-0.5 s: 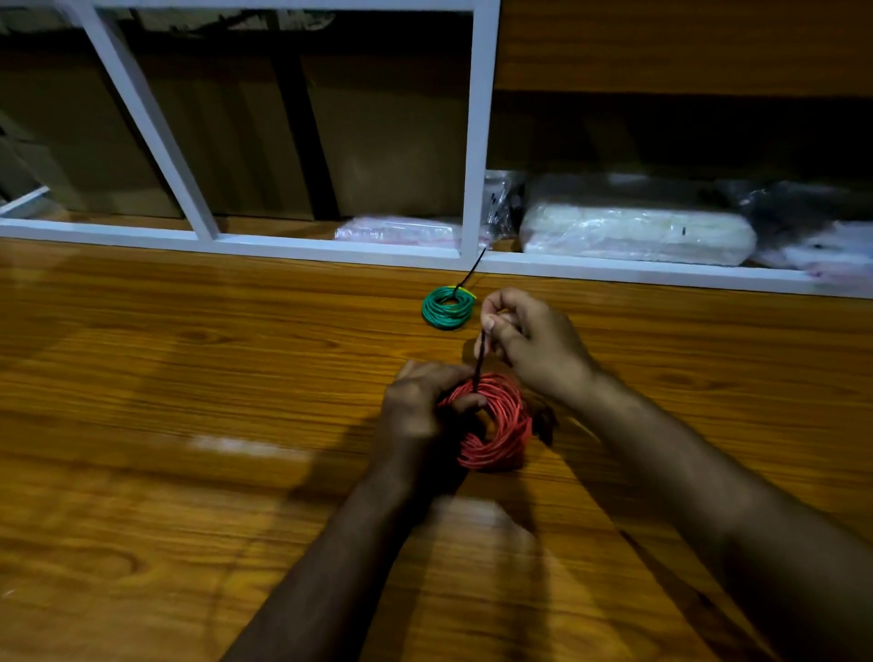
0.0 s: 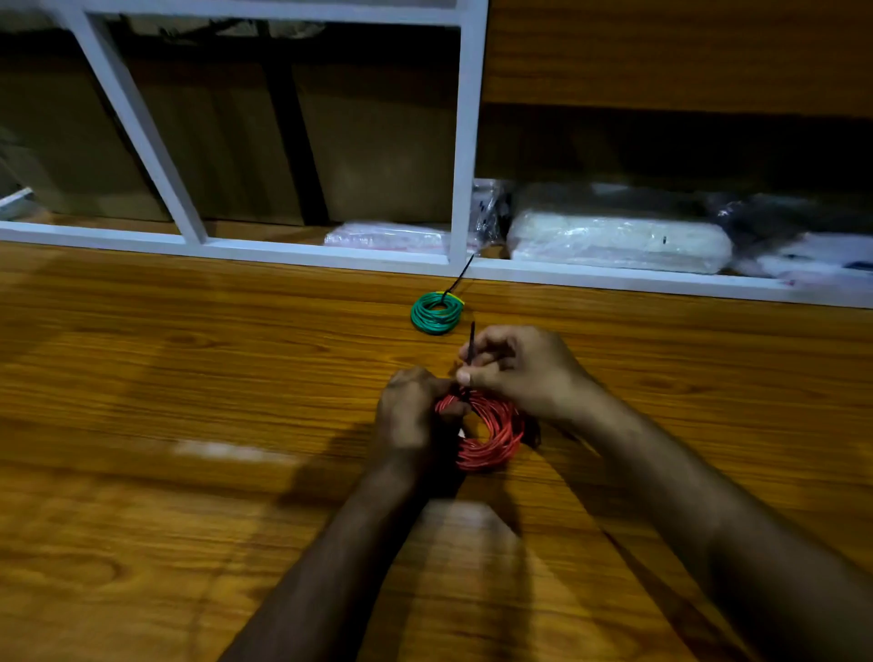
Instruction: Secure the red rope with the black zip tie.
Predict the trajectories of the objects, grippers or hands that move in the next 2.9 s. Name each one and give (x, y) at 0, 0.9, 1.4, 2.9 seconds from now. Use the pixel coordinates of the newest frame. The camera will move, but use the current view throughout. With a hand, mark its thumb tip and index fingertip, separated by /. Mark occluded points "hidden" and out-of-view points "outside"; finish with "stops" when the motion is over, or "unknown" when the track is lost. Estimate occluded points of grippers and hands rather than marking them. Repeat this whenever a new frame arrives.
red rope coil: (482, 427) (492, 435) (499, 430) (530, 305)
black zip tie: (471, 358) (484, 370) (487, 358) (534, 264)
left hand: (468, 400)/(463, 383) (468, 411)/(475, 394) (465, 415)/(468, 402) (503, 307)/(484, 295)
right hand: (457, 370)/(462, 364) (475, 359)/(490, 372) (472, 349)/(486, 366) (574, 286)/(562, 296)

